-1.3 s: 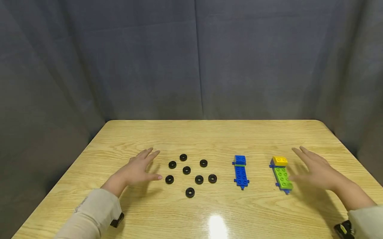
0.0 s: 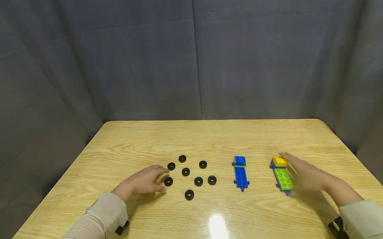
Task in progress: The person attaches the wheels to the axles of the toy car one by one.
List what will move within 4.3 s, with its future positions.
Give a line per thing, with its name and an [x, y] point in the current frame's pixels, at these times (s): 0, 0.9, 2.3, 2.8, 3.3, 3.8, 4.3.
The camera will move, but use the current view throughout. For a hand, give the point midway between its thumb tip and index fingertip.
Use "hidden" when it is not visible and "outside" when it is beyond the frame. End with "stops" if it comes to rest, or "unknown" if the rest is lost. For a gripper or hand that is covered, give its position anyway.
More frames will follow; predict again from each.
toy car with green and yellow blocks: [281, 175] [280, 175] [272, 170] [264, 169] [257, 168] [251, 168] [245, 168]
black toy wheel: [168, 181] [168, 181] [169, 175] [180, 175] [189, 174] [199, 174] [208, 175]
left hand: [170, 176] [172, 179] [173, 172] [183, 173] [192, 172] [201, 173] [210, 173]
right hand: [279, 171] [278, 172] [270, 166] [263, 166] [255, 165] [250, 165] [245, 165]

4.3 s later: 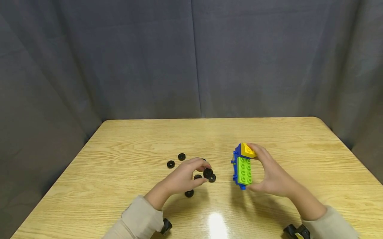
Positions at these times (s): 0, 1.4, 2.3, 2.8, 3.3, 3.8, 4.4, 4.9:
toy car with green and yellow blocks: [244, 166] [235, 168] [233, 168] [232, 167] [232, 166] stops
black toy wheel: [208, 173] [222, 176] [220, 177] [218, 176] stops
left hand: [209, 171] [222, 174] [220, 174] [219, 174] [218, 171] [216, 169] [217, 171] [218, 173]
right hand: [245, 163] [236, 163] [233, 164] [234, 164] [235, 157] [225, 166] stops

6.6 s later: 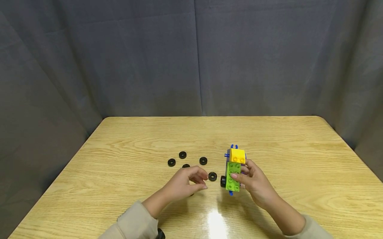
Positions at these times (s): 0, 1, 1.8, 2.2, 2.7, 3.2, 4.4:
black toy wheel: [223, 181] [226, 184] [227, 186] [227, 185] [227, 186] [227, 187] [226, 190]
black toy wheel: [190, 193] [190, 193] [190, 190] [190, 191] [189, 191] [194, 189] [205, 176]
left hand: [208, 179] [193, 184] [193, 187] [193, 188] [193, 190] [197, 186] [207, 174]

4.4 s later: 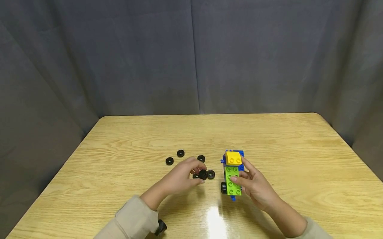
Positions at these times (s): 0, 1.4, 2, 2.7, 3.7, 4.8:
toy car with green and yellow blocks: [233, 174] [227, 179] stops
black toy wheel: [224, 188] [219, 194] [218, 195] stops
black toy wheel: [203, 175] [210, 166] stops
left hand: [205, 172] [211, 165] stops
right hand: [233, 162] [226, 166] [224, 167] [224, 168] stops

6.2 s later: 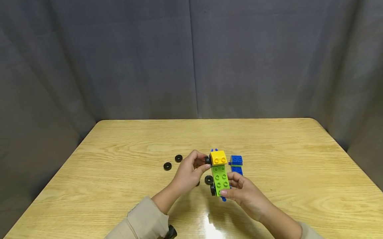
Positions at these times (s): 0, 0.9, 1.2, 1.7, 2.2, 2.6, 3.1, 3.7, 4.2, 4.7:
toy car with green and yellow blocks: [220, 174] [223, 175] [221, 172] [222, 168] [225, 165] [229, 168] [233, 174] [237, 178] [237, 181] [239, 182]
black toy wheel: [213, 190] [219, 191] [221, 188] [226, 185] [236, 180] [240, 178] [247, 178] [251, 177] hidden hidden
black toy wheel: [208, 160] [209, 163] [206, 163] [207, 166] [211, 171] [217, 176] [225, 184] [234, 193] [237, 199] [239, 199]
left hand: [209, 159] [209, 161] [207, 157] [206, 159] [202, 159] [195, 158] [176, 154] [167, 156] [168, 161] [171, 162]
right hand: [218, 180] [223, 179] [223, 176] [226, 173] [231, 168] [236, 166] [239, 165] stops

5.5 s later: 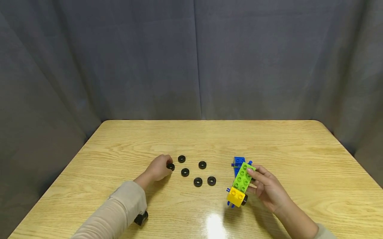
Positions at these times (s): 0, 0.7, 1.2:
black toy wheel: [171, 167] [172, 164] [187, 164]
left hand: [174, 164] [177, 162] [189, 161]

